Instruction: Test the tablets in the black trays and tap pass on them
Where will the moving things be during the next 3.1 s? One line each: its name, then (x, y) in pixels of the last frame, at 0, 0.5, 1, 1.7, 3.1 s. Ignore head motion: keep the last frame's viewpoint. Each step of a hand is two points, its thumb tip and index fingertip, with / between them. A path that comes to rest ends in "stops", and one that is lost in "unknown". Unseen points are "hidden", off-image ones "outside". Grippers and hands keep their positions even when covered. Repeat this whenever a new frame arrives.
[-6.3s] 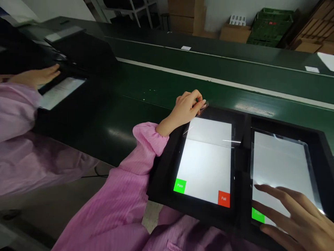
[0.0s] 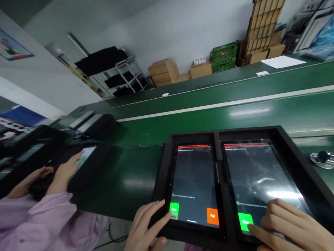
left hand: (162, 240)/(169, 214) (167, 180)/(173, 170) (178, 151)/(183, 154) (177, 152)/(183, 151) (181, 156)/(186, 152)

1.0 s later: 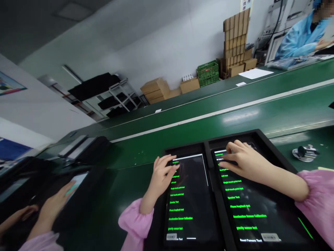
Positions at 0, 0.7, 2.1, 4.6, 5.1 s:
left hand: (173, 165)/(179, 167) (172, 167)/(178, 164) (176, 169)/(181, 165) (273, 220)/(300, 235) (183, 156)/(183, 162)
right hand: (216, 160)/(222, 161) (223, 166)/(220, 157) (269, 154)/(257, 154) unknown

